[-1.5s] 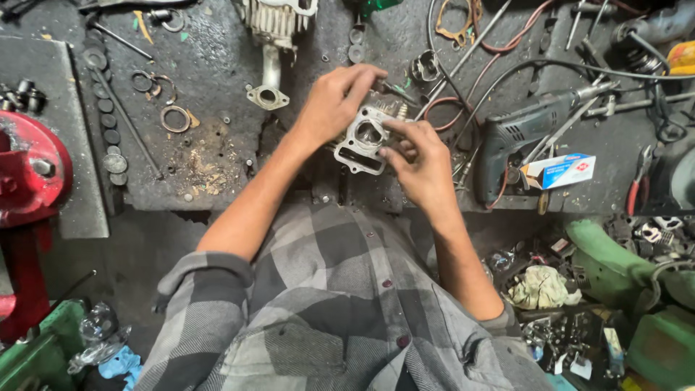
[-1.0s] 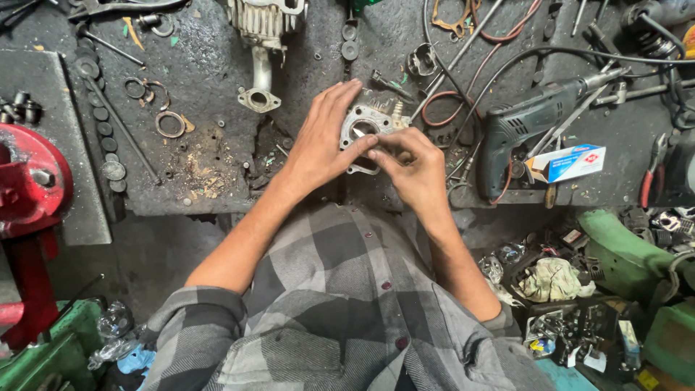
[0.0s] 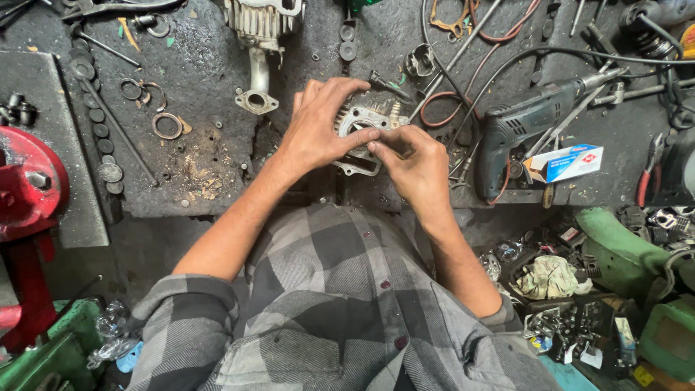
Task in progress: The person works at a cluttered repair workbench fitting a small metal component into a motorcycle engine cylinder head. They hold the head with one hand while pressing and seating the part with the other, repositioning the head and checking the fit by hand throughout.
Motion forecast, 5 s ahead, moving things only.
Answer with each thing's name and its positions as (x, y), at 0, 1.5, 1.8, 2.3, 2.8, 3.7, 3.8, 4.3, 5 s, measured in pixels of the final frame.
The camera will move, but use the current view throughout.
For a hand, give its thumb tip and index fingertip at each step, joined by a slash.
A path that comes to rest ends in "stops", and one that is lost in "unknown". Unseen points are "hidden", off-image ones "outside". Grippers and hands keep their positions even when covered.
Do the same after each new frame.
aluminium finned cylinder head: (363, 136) (352, 128) (349, 124) (342, 118) (340, 107) (348, 111) (348, 111) (344, 108) (341, 97)
left hand: (374, 140)/(364, 87) (358, 138)/(323, 88) (355, 133)/(319, 87) (347, 128)/(310, 77) (346, 118)/(311, 71) (353, 133)/(317, 72) (353, 130)/(317, 71) (352, 119)/(315, 67) (352, 105)/(315, 56)
right hand: (373, 146)/(382, 137) (359, 148)/(367, 134) (354, 143)/(363, 131) (343, 139)/(355, 128) (341, 126)/(352, 115) (347, 141)/(360, 130) (348, 138)/(361, 127) (349, 128)/(361, 115) (348, 114)/(361, 101)

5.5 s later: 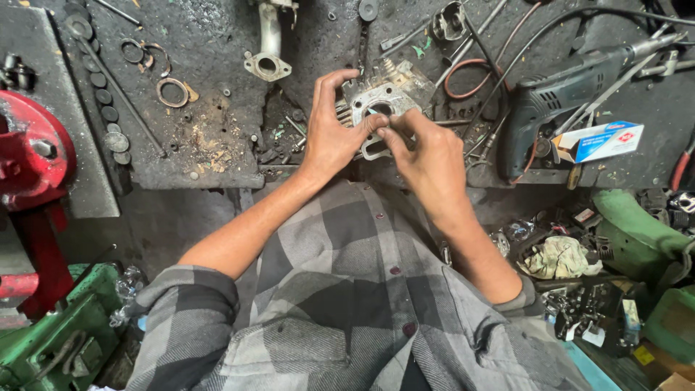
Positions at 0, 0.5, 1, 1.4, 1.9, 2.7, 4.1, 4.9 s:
aluminium finned cylinder head: (379, 113) (380, 119) (384, 115) (385, 112) (383, 110) (383, 104) (379, 96) (373, 83)
left hand: (387, 119)/(353, 72) (389, 131)/(355, 77) (392, 128)/(360, 74) (393, 121)/(360, 73) (391, 119)/(359, 69) (390, 115)/(358, 61) (387, 107)/(355, 54) (380, 92)/(347, 42)
right hand: (379, 131)/(394, 123) (388, 144)/(398, 127) (392, 137)/(403, 125) (391, 131)/(405, 118) (388, 130)/(402, 121) (391, 127)/(404, 112) (380, 116)/(397, 108) (375, 99)/(391, 94)

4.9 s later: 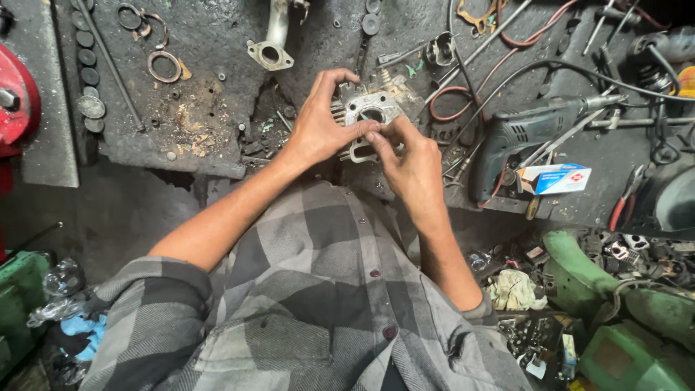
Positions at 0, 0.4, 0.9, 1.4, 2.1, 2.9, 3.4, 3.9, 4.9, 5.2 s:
aluminium finned cylinder head: (371, 118) (369, 114) (369, 116) (366, 119) (366, 121) (352, 90) (348, 98) (349, 107) stops
small flat metal blade: hidden hidden (366, 136) (366, 131) (367, 124) (354, 105) (353, 113) (348, 117) (342, 118) (345, 110)
left hand: (376, 126)/(353, 80) (373, 122)/(351, 76) (359, 148)/(328, 107) (372, 134)/(368, 72) (374, 132)/(361, 75) (357, 110)/(318, 65) (336, 131)/(306, 91) (357, 124)/(325, 67) (354, 123)/(326, 70) (357, 116)/(324, 67)
right hand: (372, 133)/(386, 131) (368, 127)/(382, 124) (367, 148)/(378, 128) (363, 144)/(387, 140) (367, 140)/(388, 139) (351, 120)/(372, 116) (363, 125)/(370, 113) (360, 132)/(364, 121) (357, 127)/(361, 117) (358, 126)/(364, 119)

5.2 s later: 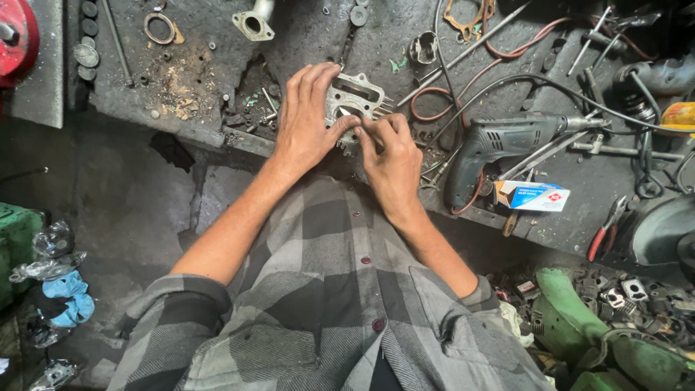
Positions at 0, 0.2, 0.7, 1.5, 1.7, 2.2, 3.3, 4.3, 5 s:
left hand: (361, 122)/(333, 65) (359, 126)/(336, 68) (359, 131)/(340, 72) stops

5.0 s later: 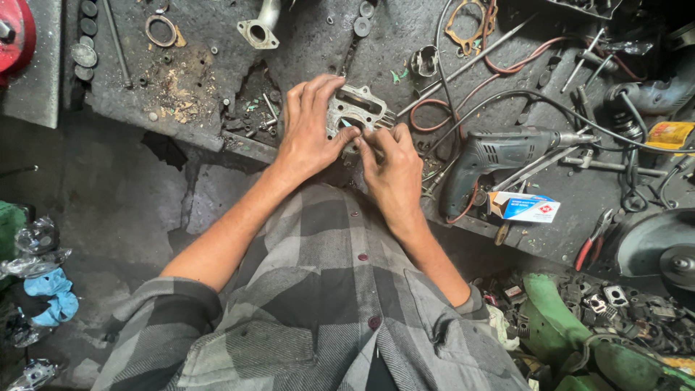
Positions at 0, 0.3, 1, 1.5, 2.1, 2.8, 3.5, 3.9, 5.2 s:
aluminium finned cylinder head: (353, 119) (352, 119) (351, 121) (351, 120) (351, 121) (352, 122) (352, 125) (353, 128) (359, 141)
small flat metal blade: (347, 124) (346, 125) (346, 126) (346, 125) (345, 126) (347, 129) (365, 132) hidden hidden
left hand: (360, 134)/(337, 79) (360, 135)/(338, 80) (360, 134)/(337, 82) (360, 133)/(334, 81) (355, 136)/(335, 83) (356, 139)/(337, 82) (341, 174)/(346, 79) (340, 178)/(353, 81) (352, 184)/(363, 100)
right hand: (357, 141)/(368, 135) (356, 142)/(366, 135) (355, 143)/(367, 136) (356, 142)/(368, 135) (354, 144)/(366, 137) (357, 146)/(364, 140) (367, 156)/(372, 139) (364, 155)/(370, 143) (369, 165)/(376, 157)

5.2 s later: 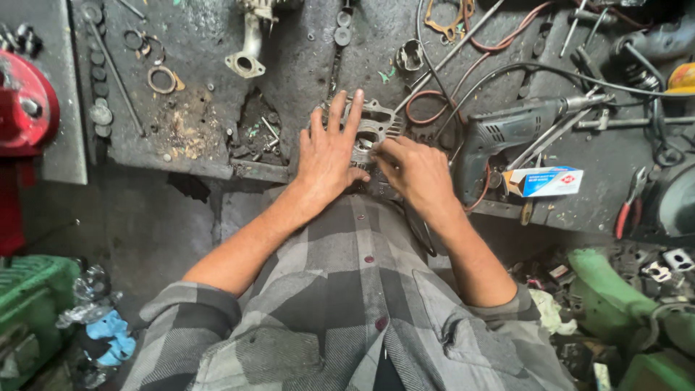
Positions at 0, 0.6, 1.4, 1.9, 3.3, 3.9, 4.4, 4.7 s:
aluminium finned cylinder head: (362, 135) (366, 137) (370, 127) (378, 134) (385, 132) stops
left hand: (363, 180)/(357, 93) (367, 183)/(366, 97) (369, 175)/(384, 86) (372, 182)/(403, 93) (370, 183)/(406, 89) (363, 180)/(398, 95) stops
right hand: (375, 156)/(380, 147) (384, 158)/(388, 148) (396, 147)/(396, 138) (402, 152)/(405, 142) (404, 153)/(408, 143) (392, 162)/(397, 152) (399, 156)/(409, 150) (400, 159)/(406, 150)

